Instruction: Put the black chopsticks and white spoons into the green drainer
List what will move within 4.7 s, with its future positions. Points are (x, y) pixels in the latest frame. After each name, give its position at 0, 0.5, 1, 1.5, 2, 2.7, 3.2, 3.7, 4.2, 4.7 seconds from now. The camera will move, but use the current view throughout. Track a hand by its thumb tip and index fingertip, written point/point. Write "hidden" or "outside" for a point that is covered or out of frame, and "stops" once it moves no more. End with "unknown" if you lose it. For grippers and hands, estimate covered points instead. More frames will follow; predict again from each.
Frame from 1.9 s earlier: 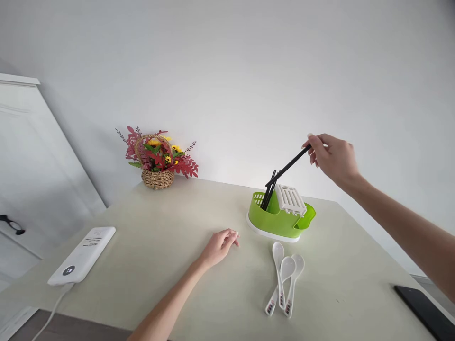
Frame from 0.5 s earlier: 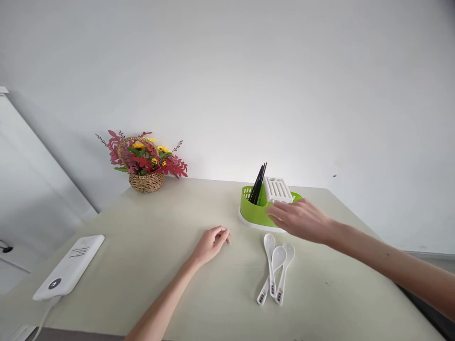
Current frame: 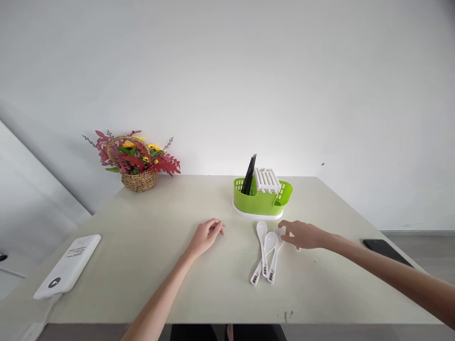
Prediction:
white spoon: (276, 253) (284, 249) (276, 176) (249, 181) (250, 194) stops
white spoon: (264, 255) (264, 255) (264, 255) (264, 255) (264, 255) (264, 255) (257, 259) (240, 264) (233, 257) (245, 165)
white spoon: (263, 246) (263, 246) (263, 246) (263, 246) (263, 246) (263, 246) (263, 246) (243, 247) (235, 240) (223, 232)
left hand: (223, 223)/(225, 230) (222, 223)/(224, 230) (221, 224)/(223, 230) (221, 226)/(224, 232) (222, 225)/(224, 232) (222, 225)/(225, 232) (229, 229)/(231, 235) (245, 248)/(245, 244) (236, 239)/(232, 233) (226, 227)/(221, 227)
right hand: (281, 234)/(278, 230) (290, 228)/(290, 231) (296, 159)/(285, 157) (264, 182)/(246, 180) (254, 194)/(249, 195) (276, 237)/(272, 234) (269, 241)/(270, 245) (252, 243)/(256, 247) (247, 235)/(248, 239) (263, 152)/(265, 154)

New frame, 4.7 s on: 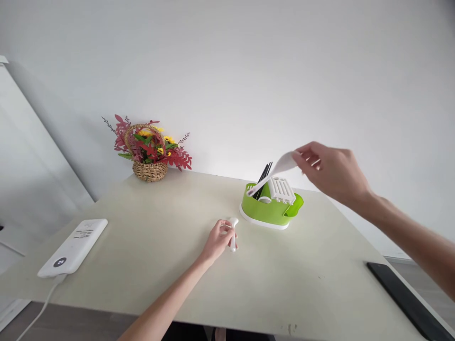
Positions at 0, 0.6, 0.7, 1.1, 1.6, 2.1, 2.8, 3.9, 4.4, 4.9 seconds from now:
white spoon: (274, 170) (255, 194) stops
white spoon: (233, 233) (233, 232) (233, 232) (235, 233) (244, 238) (276, 162) (247, 181) (253, 186) stops
left hand: (238, 228)/(231, 228) (237, 228)/(232, 227) (237, 228)/(232, 227) (240, 228)/(234, 228) (239, 240)/(242, 243) (234, 225)/(238, 228) (230, 225)/(229, 224) stops
right hand: (294, 160)/(294, 162) (263, 190)/(263, 197) (261, 191)/(260, 198) (262, 209)/(258, 208) (265, 237)/(258, 231) (294, 160)/(292, 164) (248, 182)/(244, 181) (259, 179)/(257, 177) (247, 180)/(248, 186) (253, 180)/(251, 183)

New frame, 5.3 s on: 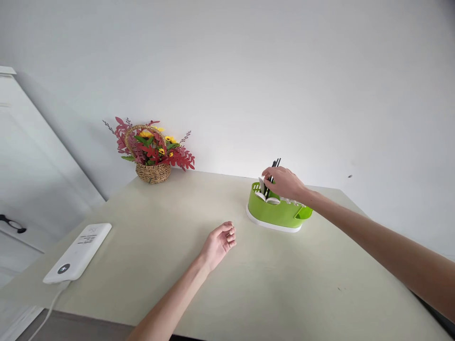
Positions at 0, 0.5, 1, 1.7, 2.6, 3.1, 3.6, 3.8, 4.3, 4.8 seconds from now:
green drainer: (278, 209) (278, 209) (278, 209) (276, 211) (315, 199) (319, 198) stops
white spoon: (262, 185) (255, 185) (256, 184) (297, 176) stops
left hand: (232, 228)/(231, 226) (233, 228)/(232, 227) (235, 229)/(233, 227) (235, 228)/(233, 227) (235, 227)/(234, 226) (237, 226)/(236, 226) (216, 196)/(224, 199) stops
right hand: (265, 179)/(262, 177) (252, 183)/(252, 182) (248, 187)/(253, 187) (272, 184)/(274, 175) (320, 178)/(318, 171) (281, 216)/(273, 200) (249, 219)/(247, 208) stops

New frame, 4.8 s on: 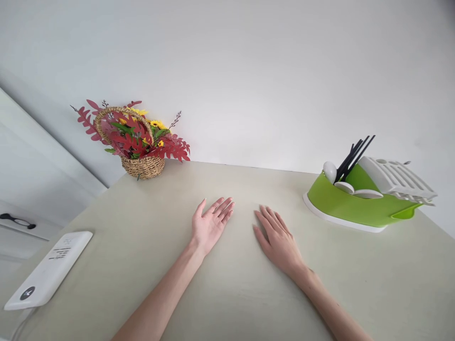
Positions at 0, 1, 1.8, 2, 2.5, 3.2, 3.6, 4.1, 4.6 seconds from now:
green drainer: (360, 201) (360, 201) (360, 201) (359, 200) (341, 208) (268, 224) (263, 227) (278, 233) (278, 233)
bunch of black chopsticks: (352, 159) (352, 159) (352, 159) (352, 159) (352, 159) (352, 159) (352, 159) (352, 159) (252, 184)
left hand: (209, 200)/(222, 198) (209, 199)/(220, 197) (212, 202)/(219, 199) (214, 203)/(219, 200) (216, 204)/(219, 202) (217, 204)/(230, 199) (216, 206)/(234, 198) (223, 178)/(234, 179) (286, 173)/(267, 174)
right hand: (256, 229)/(256, 211) (306, 209)/(305, 206) unknown

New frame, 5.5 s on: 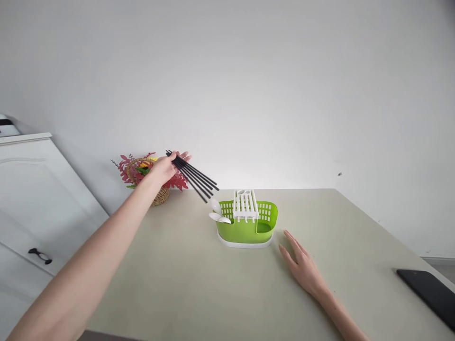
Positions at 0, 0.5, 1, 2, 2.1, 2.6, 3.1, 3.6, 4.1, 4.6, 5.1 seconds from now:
bunch of black chopsticks: (193, 174) (146, 247) (140, 270) (147, 273) (148, 273) (145, 264) stops
white spoon: (225, 220) (225, 220) (225, 220) (225, 220) (225, 220) (225, 220) (225, 220) (229, 224) (232, 219) (233, 213) (216, 234)
white spoon: (215, 216) (215, 216) (215, 216) (215, 216) (215, 216) (215, 216) (215, 216) (219, 221) (223, 220) (227, 218) (213, 224)
white spoon: (215, 206) (215, 206) (215, 206) (215, 206) (215, 206) (215, 206) hidden hidden hidden (220, 219) (211, 219)
left hand: (176, 153)/(177, 154) (172, 204)/(166, 212) (170, 225)/(169, 232) (173, 229)/(174, 230) (173, 229)/(174, 228) (190, 206)/(190, 203) (219, 198)/(222, 208) (233, 224)/(229, 219) (237, 223)/(231, 220) (227, 199)/(226, 203) unknown
right hand: (282, 247)/(283, 232) (282, 251)/(282, 238) (283, 254)/(281, 240) (284, 255)/(283, 242) (284, 255)/(283, 243) (285, 255)/(283, 242) (286, 253)/(282, 242) stops

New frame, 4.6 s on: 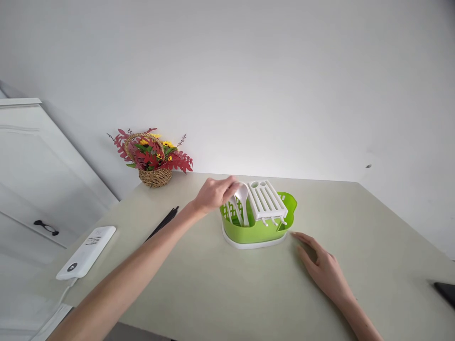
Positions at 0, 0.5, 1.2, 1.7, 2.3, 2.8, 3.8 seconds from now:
white spoon: (244, 202) (222, 223) (196, 249) (205, 244) (203, 239) (197, 230) (193, 242)
white spoon: (237, 208) (219, 211) (202, 214) (182, 223) (169, 252) (172, 252) (171, 247)
white spoon: (228, 208) (217, 207) (205, 205) (191, 217) (181, 249) (182, 249) (183, 245)
right hand: (301, 249)/(295, 236) (303, 249)/(297, 237) (194, 263)/(190, 244) (211, 268)/(196, 237) (209, 262)/(197, 236) (200, 254)/(196, 225) (193, 266)/(202, 240)

